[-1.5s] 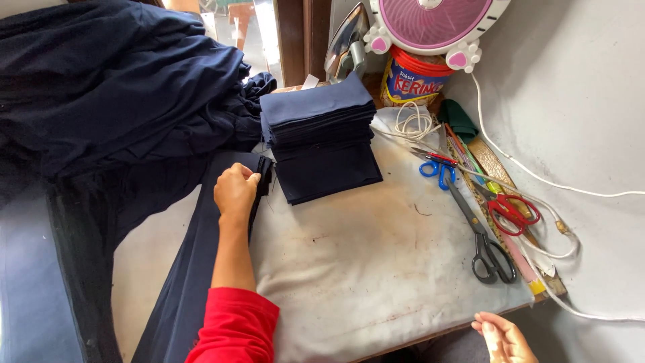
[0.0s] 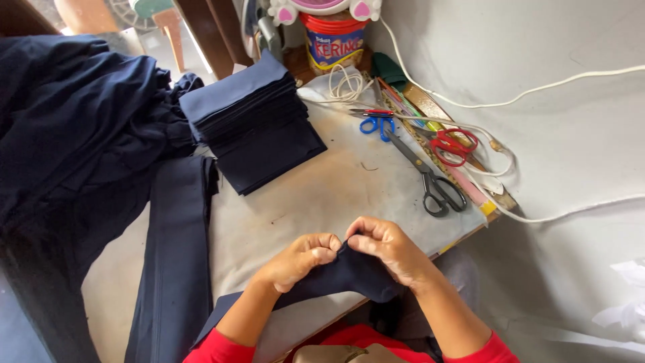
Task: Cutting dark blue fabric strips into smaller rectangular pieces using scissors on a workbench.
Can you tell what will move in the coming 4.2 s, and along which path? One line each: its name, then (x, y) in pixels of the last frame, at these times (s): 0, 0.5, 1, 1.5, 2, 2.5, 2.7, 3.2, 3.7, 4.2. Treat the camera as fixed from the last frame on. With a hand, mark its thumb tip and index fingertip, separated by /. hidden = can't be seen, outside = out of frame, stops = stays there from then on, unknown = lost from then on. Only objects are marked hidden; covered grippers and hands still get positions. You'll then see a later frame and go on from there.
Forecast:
long navy fabric strip: (338, 274) (373, 252) (370, 182) (360, 186) (358, 188) (359, 199) (359, 185) (357, 181) (348, 149) (342, 146)
large black-handled tailor scissors: (427, 175) (427, 175) (427, 175) (427, 175) (425, 174) (427, 172) (426, 169) (426, 179) (422, 235) (407, 263)
left hand: (333, 253)/(332, 257) (281, 261)/(274, 263) (350, 118)/(344, 120) (352, 204)/(345, 192) (356, 218)/(335, 210) (348, 125)/(350, 129) (342, 99)/(347, 67) (357, 228)/(338, 225) (364, 171)/(366, 158) (364, 176)/(362, 159)
right hand: (351, 242)/(346, 240) (466, 219)/(463, 218) (400, 236)/(402, 240) (401, 251)/(399, 246) (430, 201)/(440, 187) (431, 197)/(439, 186) (433, 197)/(442, 186) (428, 205)/(444, 191) (412, 261)/(420, 282) (403, 301)/(395, 294)

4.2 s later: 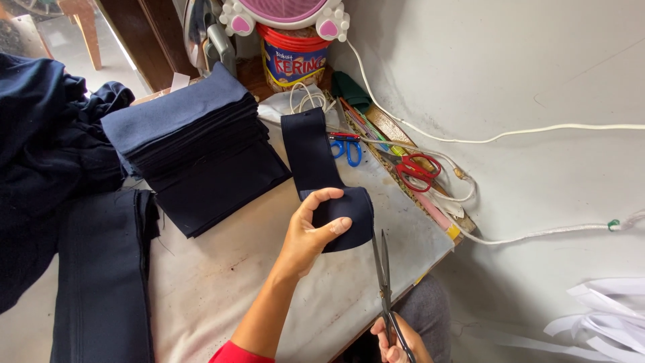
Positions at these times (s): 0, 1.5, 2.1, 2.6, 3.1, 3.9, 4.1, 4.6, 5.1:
long navy fabric strip: (322, 187) (341, 191) (342, 192) (346, 199) (334, 200) (337, 200) stops
large black-handled tailor scissors: (386, 300) (392, 293) (388, 292) (390, 290) (382, 290) (379, 288) (382, 285) (382, 286) (381, 274)
left hand: (348, 220)/(342, 197) (359, 233)/(355, 201) (357, 234)/(352, 197) (360, 251)/(353, 210) (351, 249)/(347, 209) (353, 245)/(347, 209) (358, 255)/(350, 208) (357, 253)/(348, 206) (354, 258)/(349, 206)
right hand: (387, 346)/(373, 332) (395, 335)/(388, 342) (378, 328)/(392, 344) (390, 324)/(381, 331) (381, 323)/(377, 332) (370, 320)/(372, 332) (383, 312)/(371, 322) (370, 309)/(377, 328) (382, 300)/(368, 311)

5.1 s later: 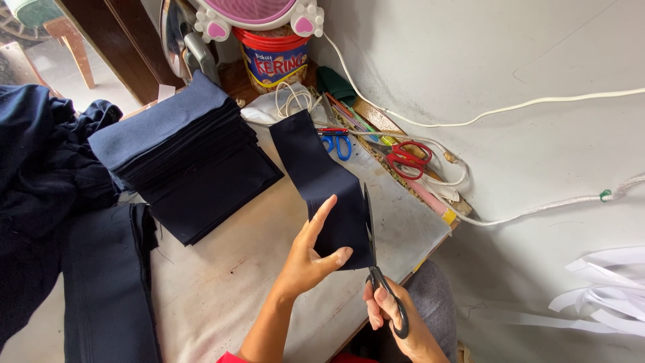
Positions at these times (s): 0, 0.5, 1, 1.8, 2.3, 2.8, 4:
long navy fabric strip: (328, 197) (329, 199) (327, 202) (325, 200) (333, 208) (332, 211) (339, 223)
left hand: (345, 250)/(336, 200) (344, 249)/(333, 197) (337, 248)/(328, 196) (336, 245)/(325, 196) (340, 255)/(334, 199) (334, 232)/(328, 201) (339, 254)/(333, 199)
right hand: (376, 289)/(365, 301) (366, 287)/(370, 306) (371, 288)/(363, 301) (369, 290)/(360, 302) (373, 286)/(366, 303) (360, 292)/(366, 308) (364, 284)/(369, 305)

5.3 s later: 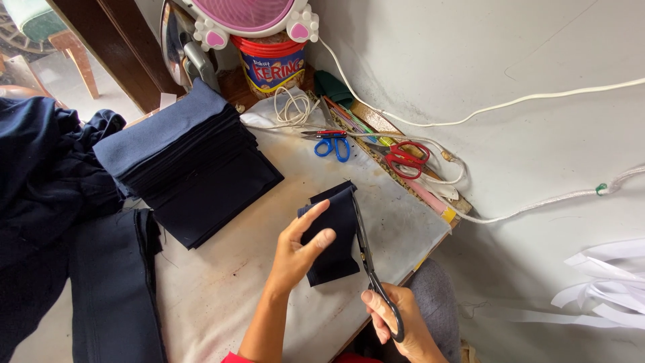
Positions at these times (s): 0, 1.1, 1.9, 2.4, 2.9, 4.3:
left hand: (332, 232)/(327, 203) (343, 246)/(329, 198) (326, 251)/(321, 197) (331, 257)/(329, 199) (332, 258)/(329, 199) (325, 249)/(320, 195)
right hand: (363, 294)/(371, 312) (364, 289)/(367, 308) (376, 301)/(368, 312) (382, 290)/(367, 307) (369, 295)/(369, 310) (359, 284)/(361, 301)

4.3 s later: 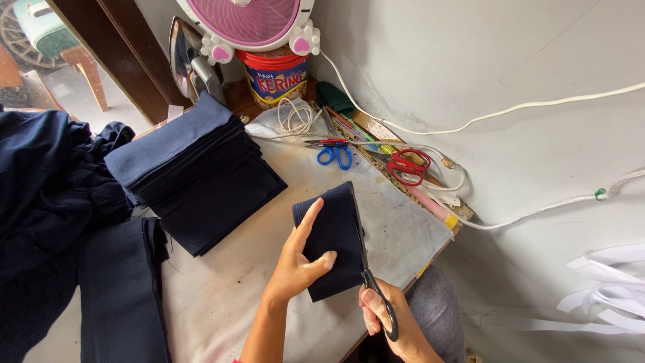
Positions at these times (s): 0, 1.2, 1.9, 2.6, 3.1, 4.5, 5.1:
long navy fabric strip: (335, 237) (326, 211) (338, 214) (338, 218) (318, 217) (325, 221) (325, 242)
large black-handled tailor scissors: (366, 269) (359, 244) (368, 239) (369, 241) (392, 204) (379, 204) (379, 204)
left hand: (328, 255)/(322, 203) (323, 221)/(313, 175) (330, 234)/(331, 186) (333, 233)/(330, 187) (312, 223)/(304, 182) (318, 219)/(324, 199) (319, 211)/(322, 193)
right hand: (361, 290)/(364, 307) (349, 261)/(353, 281) (366, 257)/(355, 273) (357, 260)/(364, 282) (386, 224)/(404, 221) (354, 255)/(350, 236) (360, 259)/(364, 240)

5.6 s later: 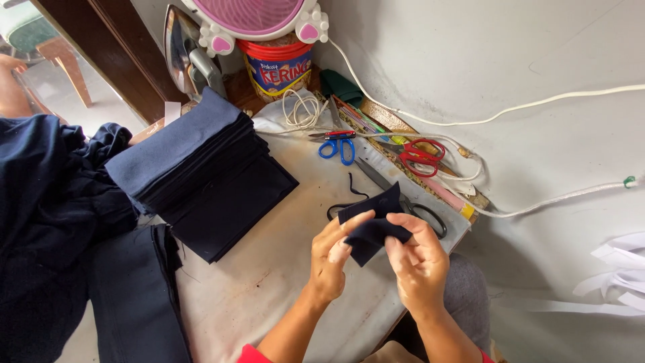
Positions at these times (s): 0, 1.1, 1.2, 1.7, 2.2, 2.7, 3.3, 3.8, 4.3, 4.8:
long navy fabric strip: (373, 227) (376, 240) (376, 241) (376, 246) (377, 248) (361, 243) (358, 232) (362, 263) (357, 265) (359, 259)
left hand: (343, 238)/(370, 216) (354, 237)/(378, 213) (356, 236)/(378, 212) (366, 239)/(377, 219) (360, 246)/(378, 227) (325, 220)/(339, 209) (307, 200)/(270, 183) (380, 252)/(373, 226) (381, 252)/(377, 239) (372, 237)/(370, 229)
right hand: (391, 239)/(389, 220) (385, 225)/(390, 224) (385, 225)/(391, 224) (387, 234)/(390, 232) (396, 242)/(402, 234) (368, 265)/(360, 254) (378, 234)/(379, 231) (380, 234)/(380, 226) (389, 243)/(389, 245) (409, 216)/(406, 220)

